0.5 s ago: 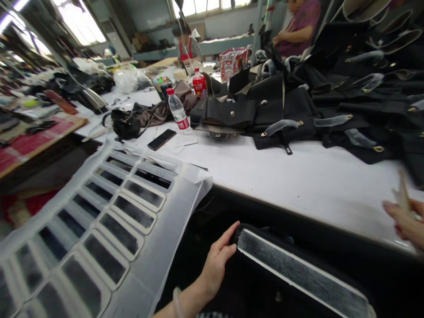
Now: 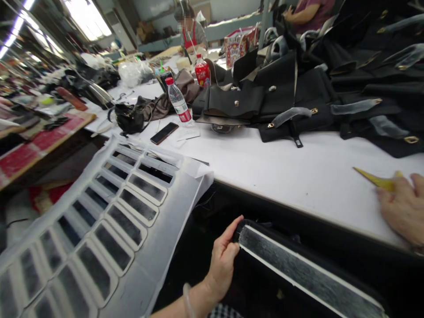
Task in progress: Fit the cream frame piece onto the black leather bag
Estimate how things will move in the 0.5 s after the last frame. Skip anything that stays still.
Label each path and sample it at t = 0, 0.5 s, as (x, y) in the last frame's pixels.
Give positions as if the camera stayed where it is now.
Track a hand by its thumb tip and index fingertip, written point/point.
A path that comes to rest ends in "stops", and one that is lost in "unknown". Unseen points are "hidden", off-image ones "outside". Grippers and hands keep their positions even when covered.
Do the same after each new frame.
black leather bag with cream-edged base: (305, 272) (292, 275)
yellow scraper tool: (421, 198) (402, 198)
left hand: (238, 246)/(241, 219) (237, 233)/(241, 217)

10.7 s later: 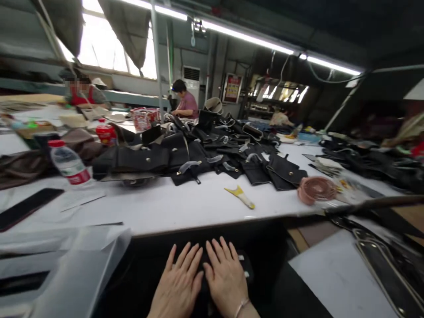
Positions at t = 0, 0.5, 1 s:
black leather bag with cream-edged base: (204, 283) (209, 270) (211, 271)
left hand: (198, 271)/(206, 250) (182, 271)/(189, 252) unknown
right hand: (208, 262)/(208, 242) (229, 261)/(231, 240) (244, 255)/(240, 243)

